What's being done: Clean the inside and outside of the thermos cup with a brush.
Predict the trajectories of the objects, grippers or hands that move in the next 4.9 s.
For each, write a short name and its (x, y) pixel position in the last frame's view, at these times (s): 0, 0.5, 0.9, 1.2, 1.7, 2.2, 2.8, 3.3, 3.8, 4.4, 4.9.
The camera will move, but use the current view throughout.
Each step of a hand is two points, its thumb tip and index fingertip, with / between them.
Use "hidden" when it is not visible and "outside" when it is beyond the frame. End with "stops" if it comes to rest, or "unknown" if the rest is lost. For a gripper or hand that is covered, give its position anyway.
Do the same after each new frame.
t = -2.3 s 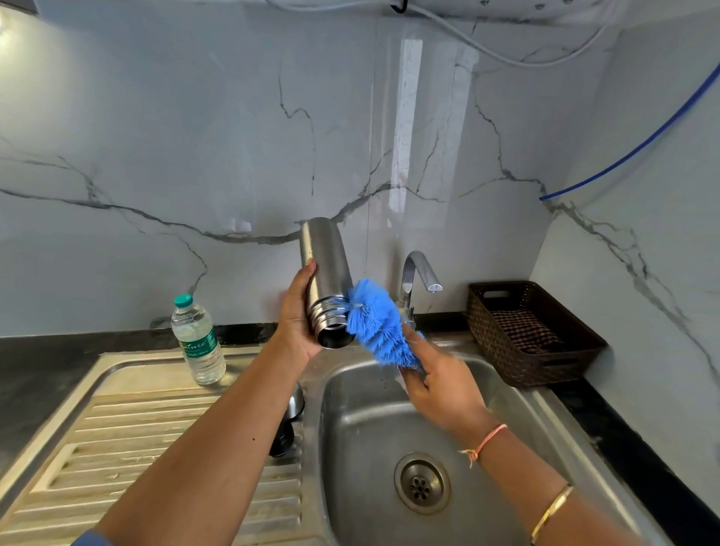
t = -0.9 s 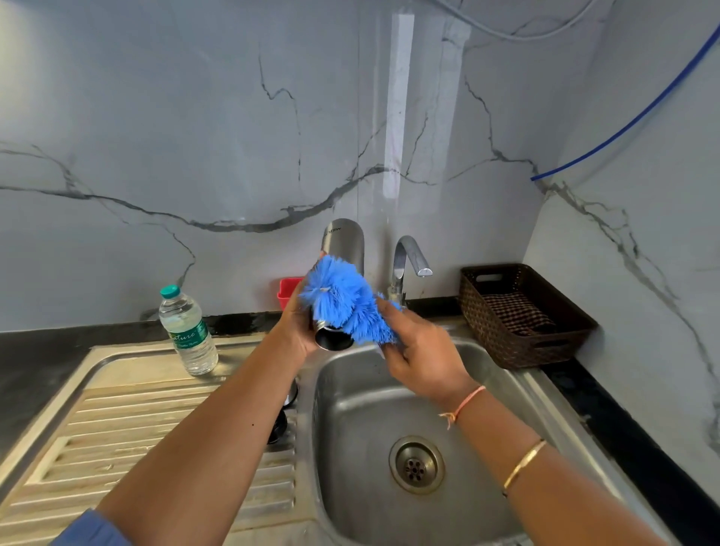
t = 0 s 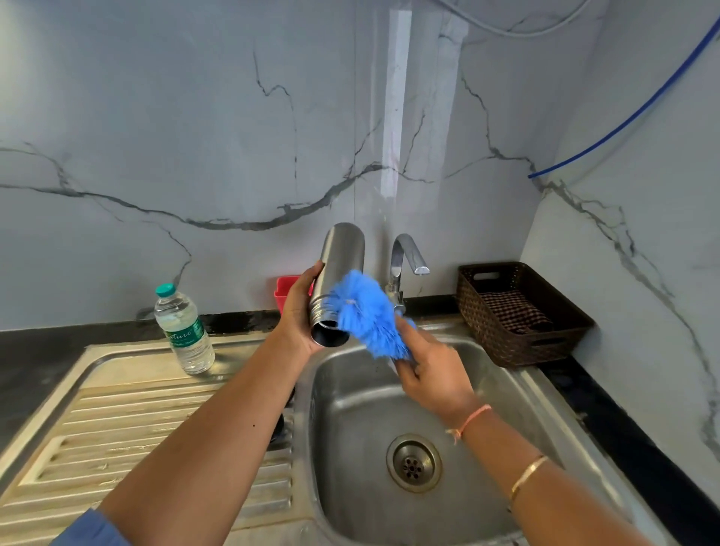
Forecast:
stainless steel thermos: (335, 279) (332, 280) (331, 281) (332, 279) (336, 281) (334, 272) (295, 266) (262, 291) (236, 287) (238, 292) (234, 293)
blue bottle brush: (371, 320) (381, 329) (370, 325) (381, 326) (380, 333) (373, 297) (358, 323) (349, 316) (301, 276) (290, 270) (298, 271)
left hand: (329, 264)/(358, 276) (343, 269)/(353, 281) (335, 262)/(355, 279) (336, 262)/(355, 275) (327, 268)/(345, 279) (334, 257)/(359, 262) (287, 241)/(310, 253) (271, 281)/(281, 293) (244, 284)/(252, 295) (247, 284)/(252, 295) (246, 289)/(250, 301)
right hand: (394, 357)/(389, 300) (403, 371)/(397, 314) (395, 361)/(384, 308) (399, 364)/(395, 307) (401, 374)/(397, 317) (395, 336)/(387, 280) (380, 353)/(372, 303) (358, 341)/(368, 310) (323, 275)/(317, 269) (314, 259)/(311, 259) (320, 267)/(318, 260)

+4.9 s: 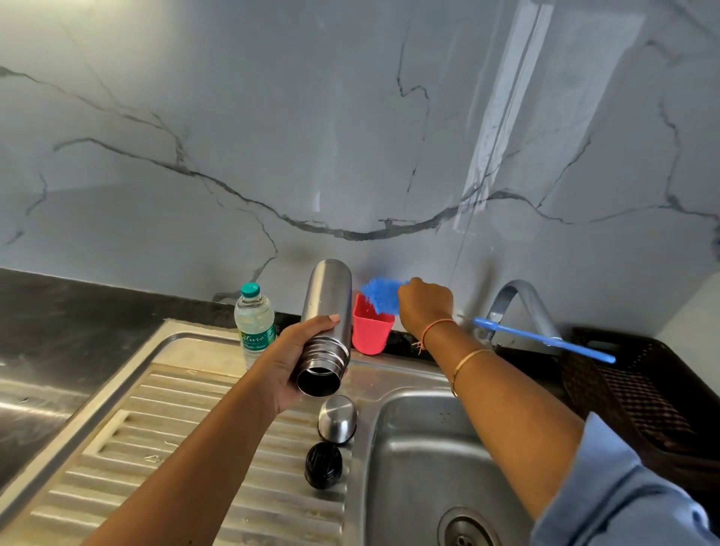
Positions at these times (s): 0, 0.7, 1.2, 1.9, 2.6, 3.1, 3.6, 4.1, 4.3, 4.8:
stainless steel thermos: (326, 321) (344, 325) (367, 344) (411, 360) (424, 367) (427, 348) (457, 433) (453, 461) (469, 479) (461, 469)
blue bottle brush: (387, 297) (414, 289) (413, 339) (458, 341) (468, 369) (474, 358) (472, 359) (493, 362) (489, 350) (500, 368)
left hand: (344, 323)/(339, 330) (358, 338)/(341, 332) (376, 383)/(373, 344) (398, 428)/(406, 338) (417, 424)/(414, 342) (417, 365)/(378, 302) (452, 378)/(417, 327) (425, 323)/(453, 349) (461, 335)/(476, 346) (464, 331)/(466, 344)
right hand: (414, 298)/(411, 289) (424, 311)/(423, 305) (457, 385)/(438, 331) (497, 387)/(485, 333) (504, 418)/(492, 362) (503, 412)/(495, 355) (504, 420)/(496, 359) (518, 424)/(507, 366) (519, 415)/(511, 353) (517, 425)/(507, 384)

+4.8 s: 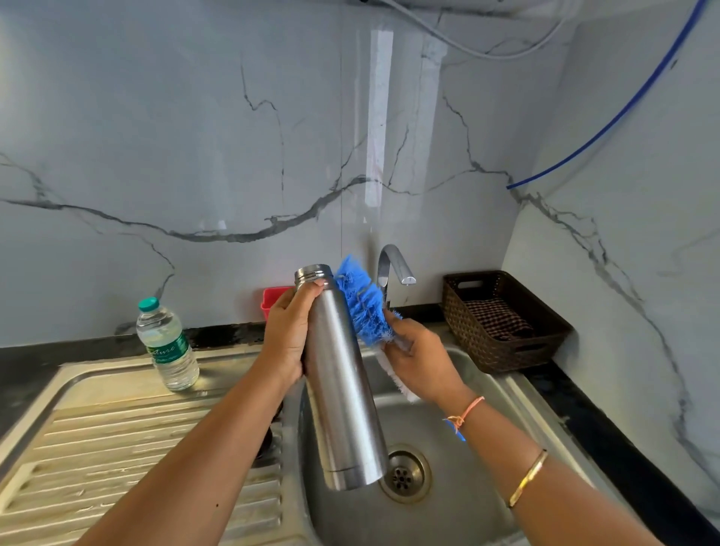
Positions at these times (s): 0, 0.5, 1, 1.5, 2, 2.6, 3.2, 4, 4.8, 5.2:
stainless steel thermos: (340, 379) (334, 379) (333, 387) (335, 393) (341, 376) (320, 329) (319, 323) (292, 339) (298, 333) (297, 332)
blue bottle brush: (364, 305) (371, 295) (360, 308) (347, 298) (353, 296) (374, 329) (312, 338) (332, 326) (346, 316) (357, 311)
left hand: (323, 280)/(328, 289) (334, 268)/(339, 285) (316, 271)/(332, 293) (313, 272)/(334, 294) (316, 265)/(300, 294) (261, 305)/(260, 317) (252, 325)/(256, 343) (251, 338)/(258, 340) (263, 334)/(261, 337) (246, 327)/(245, 337)
right hand: (383, 342)/(373, 316) (393, 336)/(385, 298) (382, 348)/(373, 311) (378, 338)/(367, 298) (373, 333)/(359, 306) (386, 365)/(388, 329) (332, 378)/(330, 334) (349, 357)/(345, 323) (362, 348)/(355, 320) (370, 341)/(365, 318)

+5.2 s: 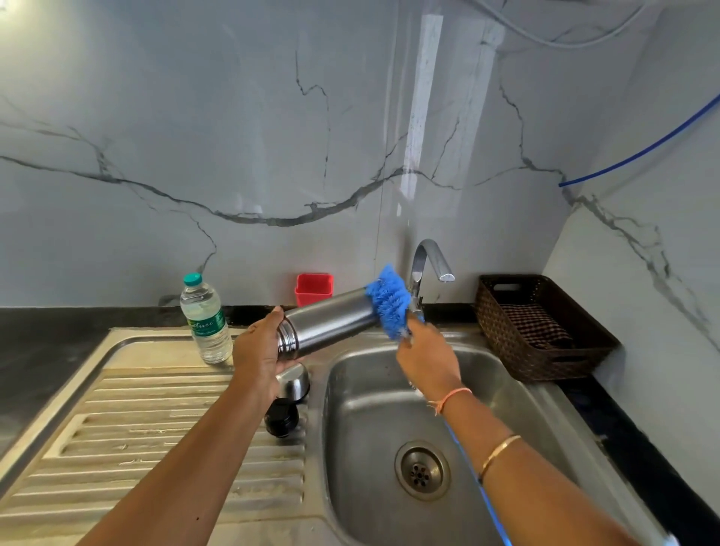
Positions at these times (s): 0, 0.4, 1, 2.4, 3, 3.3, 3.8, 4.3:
blue bottle brush: (391, 304) (393, 315) (366, 325) (372, 312) (334, 313) (386, 304) (395, 313) (384, 307)
left hand: (284, 310)/(282, 319) (285, 314)/(281, 311) (313, 315)/(301, 306) (287, 316)/(286, 329) (311, 317)/(288, 309) (309, 319)/(286, 307) (291, 309)/(274, 308) (309, 314)/(298, 299)
right hand: (403, 335)/(400, 311) (403, 347)/(398, 326) (375, 361)/(370, 335) (384, 349)/(384, 316) (350, 354)/(349, 316) (392, 337)/(389, 318) (402, 348)/(399, 326) (390, 341)/(386, 325)

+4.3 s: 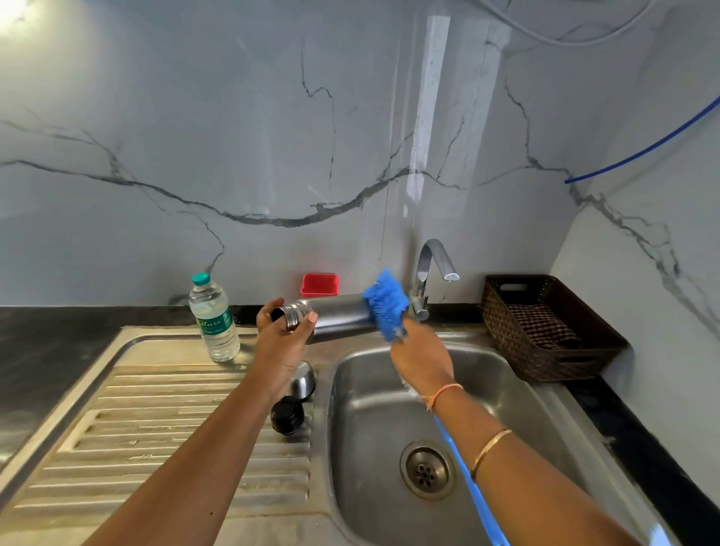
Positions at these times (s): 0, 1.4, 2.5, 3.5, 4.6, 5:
blue bottle brush: (388, 306) (398, 306) (360, 296) (350, 298) (336, 307) (324, 311)
left hand: (314, 313)/(303, 298) (315, 314)/(301, 298) (315, 315)/(304, 306) (312, 313)/(300, 306) (301, 308)/(287, 304) (303, 306)/(275, 301)
right hand: (395, 340)/(390, 324) (401, 341)/(398, 325) (371, 332)/(370, 303) (365, 333)/(361, 304) (357, 342)/(353, 302) (347, 345)/(341, 311)

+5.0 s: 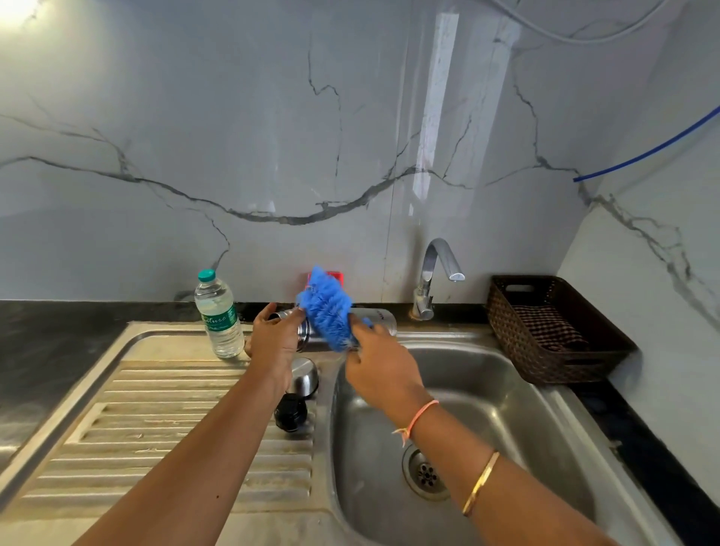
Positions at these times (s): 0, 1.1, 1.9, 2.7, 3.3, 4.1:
stainless steel thermos: (342, 325) (337, 328) (310, 355) (305, 363) (337, 356) (372, 353)
blue bottle brush: (328, 310) (403, 324) (383, 305) (329, 277) (330, 264) (417, 309)
left hand: (308, 304)/(279, 299) (302, 309)/(305, 287) (243, 318)/(249, 323) (241, 313)/(254, 326) (280, 297)/(297, 316) (332, 295)/(341, 325)
right hand: (350, 344)/(345, 309) (417, 343)/(413, 344) (381, 334)/(384, 323) (351, 278)/(345, 268) (348, 270)/(345, 260) (433, 334)/(425, 327)

